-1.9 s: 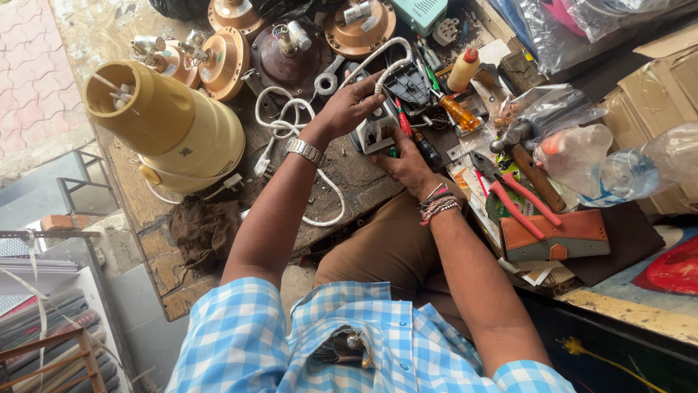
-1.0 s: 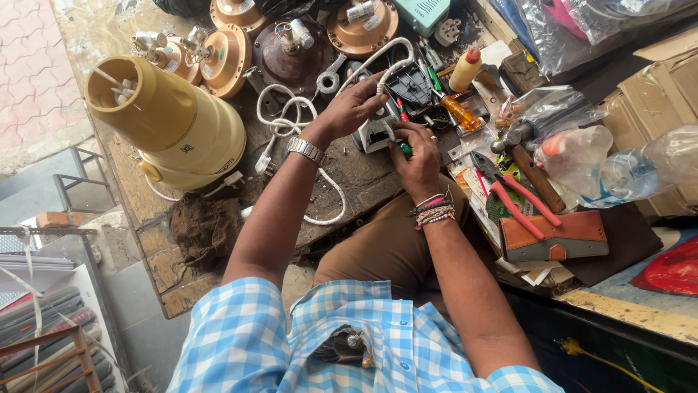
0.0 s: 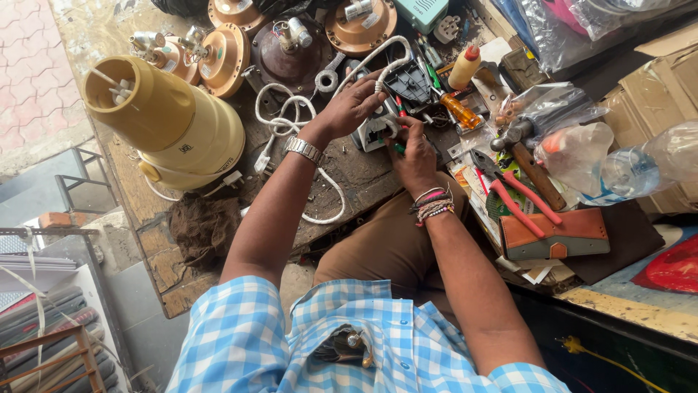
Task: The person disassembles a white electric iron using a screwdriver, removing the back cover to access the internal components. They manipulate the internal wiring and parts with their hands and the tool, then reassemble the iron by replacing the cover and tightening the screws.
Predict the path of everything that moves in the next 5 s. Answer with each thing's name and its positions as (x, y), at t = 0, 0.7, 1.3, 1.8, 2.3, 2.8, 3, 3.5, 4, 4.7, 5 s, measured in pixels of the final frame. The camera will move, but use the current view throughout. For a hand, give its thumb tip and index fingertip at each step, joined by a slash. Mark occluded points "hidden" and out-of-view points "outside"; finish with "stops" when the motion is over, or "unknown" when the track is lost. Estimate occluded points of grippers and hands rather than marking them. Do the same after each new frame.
small green screwdriver: (397, 146) (422, 142) hidden hidden (424, 130) stops
orange-handled screwdriver: (457, 109) (457, 109) (457, 109) (457, 109) (457, 109) (469, 92) (465, 88) (458, 95) (486, 160) (436, 228) (450, 223)
wooden-handled hammer: (531, 168) (531, 168) (531, 168) (531, 168) (531, 168) (530, 161) (521, 169) (522, 173) (507, 165) stops
left hand: (384, 96)/(381, 102) (382, 97)/(387, 94) (383, 96)/(387, 91) (384, 99)/(391, 91) (382, 99)/(389, 91) (385, 97)/(389, 91) (385, 97)/(393, 90) (381, 96)/(389, 94) (375, 118)/(362, 93) (313, 159)/(322, 159) (349, 195)/(351, 188)
right hand: (387, 138)/(401, 119) (401, 139)/(409, 125) (388, 171)/(365, 155) (420, 145)/(427, 117) (430, 140)/(434, 128) (468, 118)/(477, 108) (472, 110)/(474, 93) (464, 110)/(475, 92) (496, 177)/(508, 172) (462, 240)/(466, 233) (459, 232)/(479, 218)

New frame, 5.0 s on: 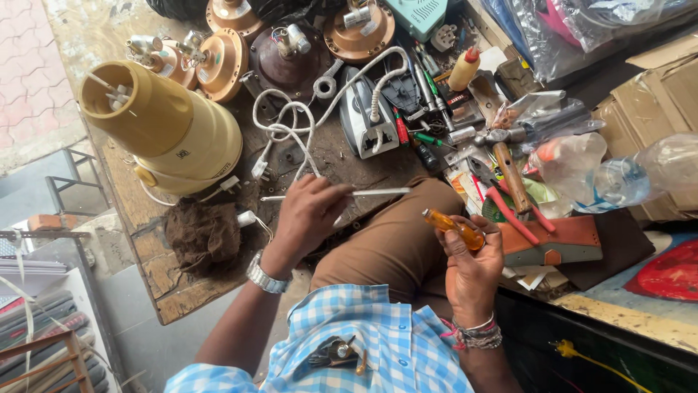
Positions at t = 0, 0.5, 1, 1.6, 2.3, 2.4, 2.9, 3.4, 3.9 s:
white and grey electric iron: (368, 117) (368, 117) (368, 117) (368, 117) (360, 111) (358, 108) (360, 103) (359, 101) (361, 107)
orange-handled screwdriver: (445, 224) (442, 213) (424, 232) (423, 221) (391, 107) (394, 105) (399, 99) (401, 96) hidden
left hand: (346, 196)/(347, 190) (355, 203)/(358, 192) (352, 231)/(356, 224) (374, 232)/(386, 215) (389, 139)/(400, 126) (391, 135)/(402, 121) (391, 130)/(401, 118) (393, 127)/(396, 121) (392, 124)/(395, 119)
right hand: (453, 233)/(472, 219) (447, 224)/(465, 210) (432, 238)/(439, 222) (431, 229)/(441, 209) (402, 115)/(379, 82) (401, 113)/(383, 81) (399, 107)/(393, 76) (400, 103)/(421, 83) (385, 97)/(401, 70)

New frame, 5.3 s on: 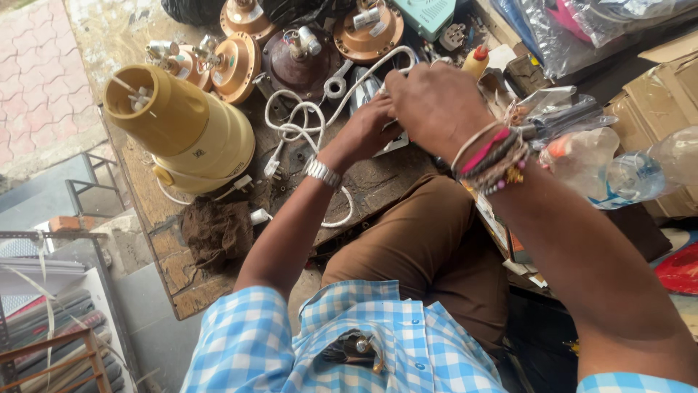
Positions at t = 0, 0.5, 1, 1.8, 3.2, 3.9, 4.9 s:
white and grey electric iron: (372, 105) (372, 99) (367, 104) hidden (370, 95) (379, 117) (371, 116)
orange-handled screwdriver: hidden hidden hidden hidden hidden (443, 212) (388, 206)
left hand: (410, 130)/(417, 118) (375, 146)/(382, 130) (376, 141)/(382, 129) (378, 140)/(379, 130) (376, 143)/(366, 119) (381, 157)/(374, 139) (385, 142)/(365, 112)
right hand: (396, 105)/(406, 84) (370, 126)/(367, 107) (375, 120)/(372, 103) (355, 112)/(368, 99) (368, 115)/(359, 103) (450, 221)/(457, 213) (396, 228)/(388, 216)

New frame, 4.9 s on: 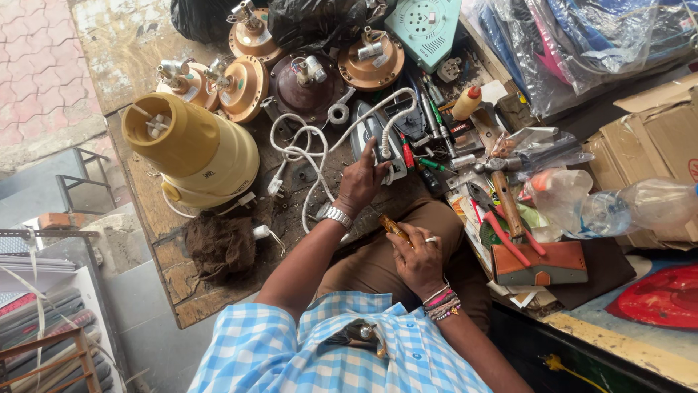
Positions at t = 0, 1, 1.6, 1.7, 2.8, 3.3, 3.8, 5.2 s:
white and grey electric iron: (377, 142) (380, 139) (379, 141) (379, 139) (377, 139) (380, 107) (376, 133) (375, 138)
orange-handled screwdriver: (389, 225) (436, 231) (410, 231) (413, 232) (402, 247) (403, 244) (411, 244) (395, 222)
long red-handled screwdriver: (407, 152) (407, 152) (407, 152) (407, 152) (407, 152) (407, 152) (407, 152) (347, 137)
left hand: (388, 164)/(371, 136) (384, 164)/(388, 158) (384, 167)/(384, 161) (384, 166)/(385, 157) (382, 153)/(380, 150) (375, 96)/(371, 104) (374, 147)/(373, 139) (341, 152)/(332, 164)
right hand: (396, 246)/(389, 234) (432, 242)/(443, 227) (412, 239)/(408, 226) (413, 241)/(410, 227) (400, 258)/(406, 235) (400, 257)/(408, 235) (406, 252)/(415, 232) (399, 251)/(390, 227)

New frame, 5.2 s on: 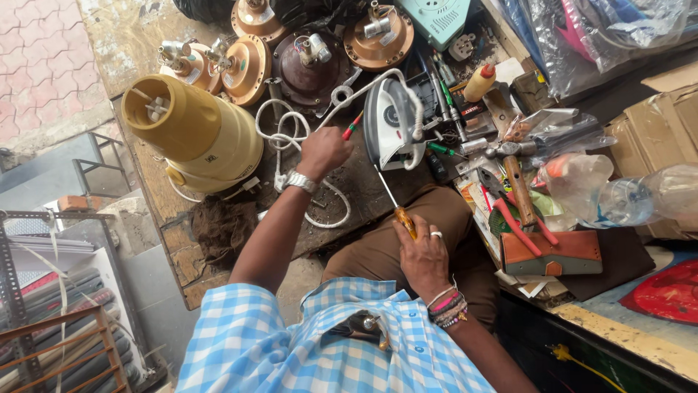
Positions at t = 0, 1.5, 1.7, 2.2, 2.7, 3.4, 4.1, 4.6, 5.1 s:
orange-handled screwdriver: (401, 215) (355, 215) (351, 221) (355, 228) stops
long red-handled screwdriver: (352, 127) (337, 217) (360, 226) (428, 228) (424, 222) (411, 216) (421, 222) (440, 214) (430, 224)
left hand: (347, 143)/(337, 154) (348, 245)/(348, 235) (369, 264)/(366, 247) (389, 165)/(362, 121) (400, 159)/(388, 119) (396, 156)/(378, 106) (393, 152)/(375, 108) (396, 152)/(375, 108) (400, 155)/(376, 107)
right hand: (406, 244)/(397, 220) (350, 232)/(352, 220) (370, 228)/(359, 217) (431, 251)/(431, 230) (425, 246)/(427, 226) (412, 237)/(412, 216) (415, 242)/(425, 222) (448, 235)/(451, 216) (432, 244)/(437, 225)

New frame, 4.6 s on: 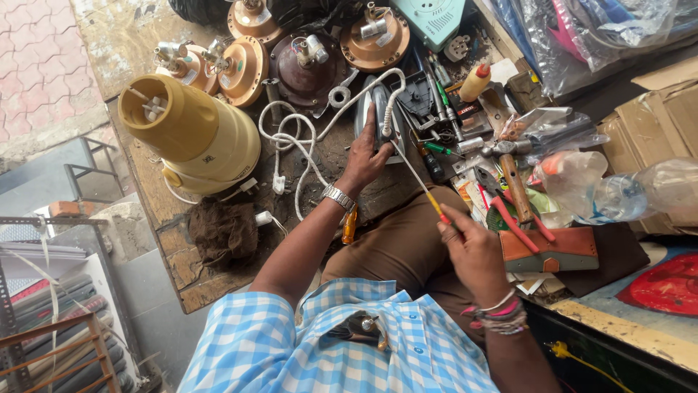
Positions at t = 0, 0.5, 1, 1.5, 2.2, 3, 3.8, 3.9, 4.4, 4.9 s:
long red-handled screwdriver: (434, 204) (424, 214) (404, 213) (405, 213) (415, 201) (460, 129) (438, 113) stops
left hand: (390, 147)/(369, 102) (393, 149)/(369, 102) (386, 145)/(366, 99) (382, 143)/(365, 99) (386, 143)/(366, 100) (387, 138)/(366, 98) (374, 107)/(363, 89) (377, 104)/(364, 95) (363, 124)/(361, 113) (359, 131)/(355, 104)
right hand: (442, 225)/(444, 207) (427, 234)/(431, 215) (401, 233)/(402, 216) (409, 232)/(403, 216) (427, 209)/(408, 200) (460, 157)/(466, 134) (385, 162)/(406, 132) (380, 165)/(406, 130) (383, 158)/(417, 125) (383, 158)/(414, 127)

